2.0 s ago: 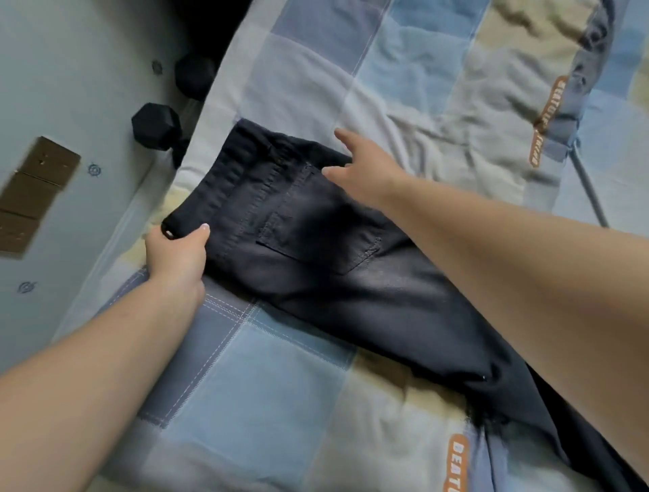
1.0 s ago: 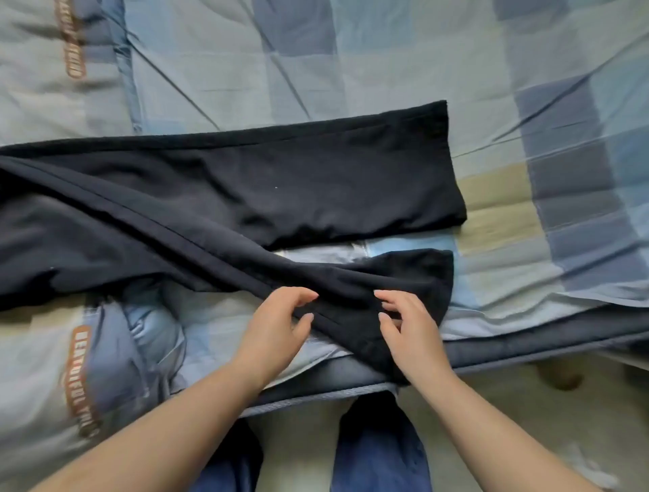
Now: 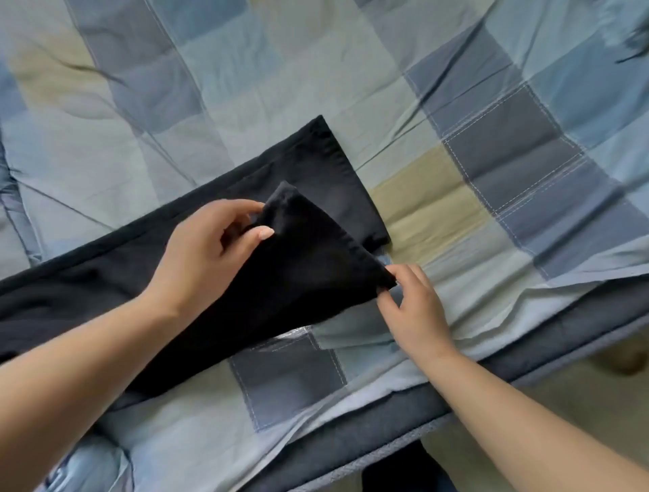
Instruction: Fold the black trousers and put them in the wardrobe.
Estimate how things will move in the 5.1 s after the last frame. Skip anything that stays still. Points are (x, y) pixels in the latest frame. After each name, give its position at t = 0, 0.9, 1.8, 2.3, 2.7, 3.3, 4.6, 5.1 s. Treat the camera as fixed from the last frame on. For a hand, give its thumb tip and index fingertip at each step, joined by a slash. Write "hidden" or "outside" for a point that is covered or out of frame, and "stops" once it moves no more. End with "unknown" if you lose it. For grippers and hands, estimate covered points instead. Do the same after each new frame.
black trousers: (243, 274) (249, 246) (298, 240) (272, 256) (236, 269) (236, 269) (179, 274) (269, 252)
left hand: (269, 232)/(274, 216) (291, 151)/(277, 132) (257, 195)/(253, 188) (191, 225)/(189, 208) (23, 374)/(21, 367) outside (82, 377)/(55, 285) (385, 240)/(386, 154)
right hand: (379, 288)/(376, 279) (363, 226)/(368, 217) (354, 277)/(350, 291) (307, 316)/(303, 332) (150, 378)/(142, 385) outside (34, 256)/(30, 248) (363, 135)/(341, 130)

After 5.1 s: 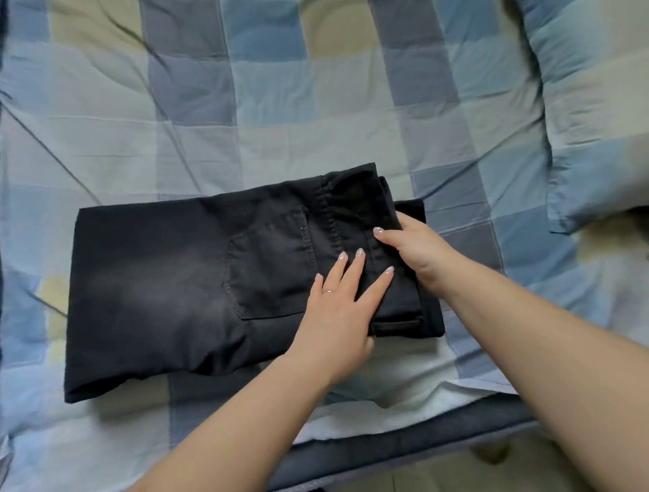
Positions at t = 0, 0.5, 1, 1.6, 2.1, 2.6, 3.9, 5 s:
black trousers: (248, 279) (294, 279) (294, 279) (294, 279) (294, 279) (279, 278) (395, 290) (431, 290)
left hand: (364, 322)/(389, 258) (445, 335)/(453, 280) (323, 258)/(318, 217) (281, 307)/(273, 278) (211, 311)/(189, 276) (148, 311)/(128, 294) (441, 246)/(424, 190) (417, 335)/(420, 296)
right hand: (374, 231)/(360, 221) (444, 240)/(448, 224) (329, 252)/(338, 210) (277, 285)/(286, 250) (339, 287)/(354, 251) (284, 257)/(295, 227) (330, 339)/(322, 326) (477, 302)/(496, 299)

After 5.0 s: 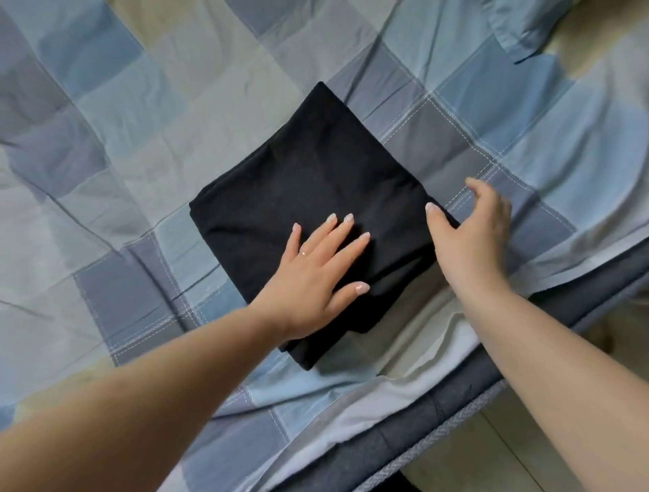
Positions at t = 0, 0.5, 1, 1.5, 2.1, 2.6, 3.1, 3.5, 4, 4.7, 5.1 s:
black trousers: (319, 218) (319, 218) (319, 218) (319, 218) (314, 228) (327, 312) outside hidden hidden hidden hidden
left hand: (367, 282)/(363, 232) (357, 141)/(346, 105) (359, 147)/(353, 114) (277, 231)/(253, 189) (249, 248)/(261, 249) (253, 295)/(259, 297) unknown
right hand: (433, 201)/(459, 184) (359, 211)/(397, 164) (287, 340)/(279, 290) (342, 206)/(351, 164) (351, 190)/(360, 215) (390, 296)/(386, 302) unknown

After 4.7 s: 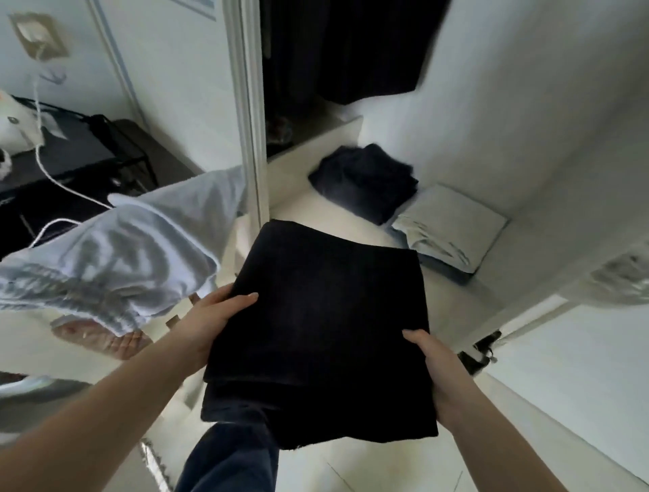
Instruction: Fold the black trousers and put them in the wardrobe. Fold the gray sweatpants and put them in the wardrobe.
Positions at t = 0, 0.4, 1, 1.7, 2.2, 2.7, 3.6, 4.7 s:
black trousers: (324, 335) (354, 265) (411, 231) (459, 225) (443, 230) stops
left hand: (258, 296)/(264, 288) (315, 211)/(319, 210) (381, 182)/(392, 178) (428, 191)/(421, 182) (452, 205)/(454, 178) (456, 206)/(451, 185) (426, 183)/(430, 181) (107, 185)/(106, 169)
right hand: (398, 330)/(385, 333) (405, 266)/(399, 269) (457, 235)/(450, 238) (501, 216)/(516, 218) (479, 216)/(507, 211) (473, 219)/(494, 217) (469, 179)/(468, 177) (191, 168)/(176, 156)

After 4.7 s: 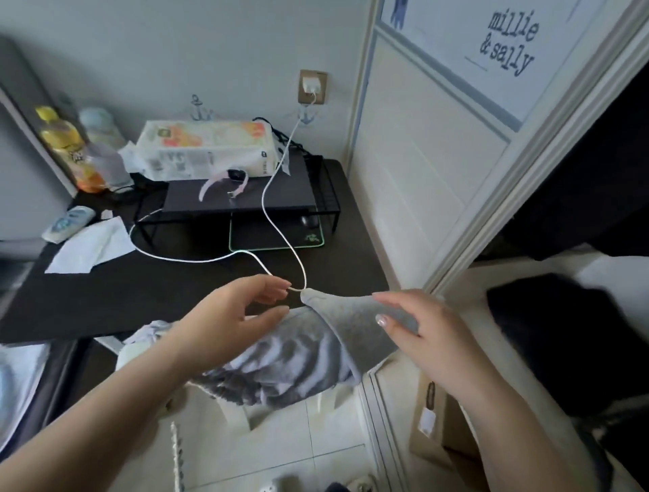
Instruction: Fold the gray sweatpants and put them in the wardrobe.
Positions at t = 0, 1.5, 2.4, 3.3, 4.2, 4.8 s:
gray sweatpants shorts: (299, 350) outside hidden hidden hidden outside

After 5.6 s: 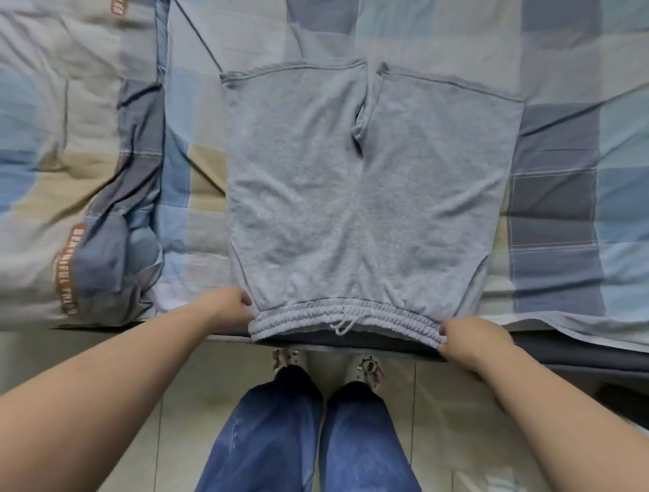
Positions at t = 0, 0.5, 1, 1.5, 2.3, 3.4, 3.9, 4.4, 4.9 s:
gray sweatpants shorts: (365, 203) (347, 189) (308, 178) (347, 182) (419, 207) (446, 196) (441, 214) (438, 239) (466, 195)
left hand: (254, 312)/(250, 303) (232, 249)/(225, 228) (248, 271)/(248, 243) (289, 268)/(293, 229) (490, 298)/(494, 261) (385, 287)/(374, 266) (381, 299)/(373, 306) (382, 324)/(363, 298) (411, 228)/(414, 249)
right hand: (444, 339)/(443, 339) (268, 195)/(266, 174) (218, 186)/(225, 147) (259, 140)/(254, 127) (490, 166)/(492, 136) (461, 304)/(463, 303) (456, 304)/(450, 306) (462, 338)/(452, 336) (521, 263)/(511, 261)

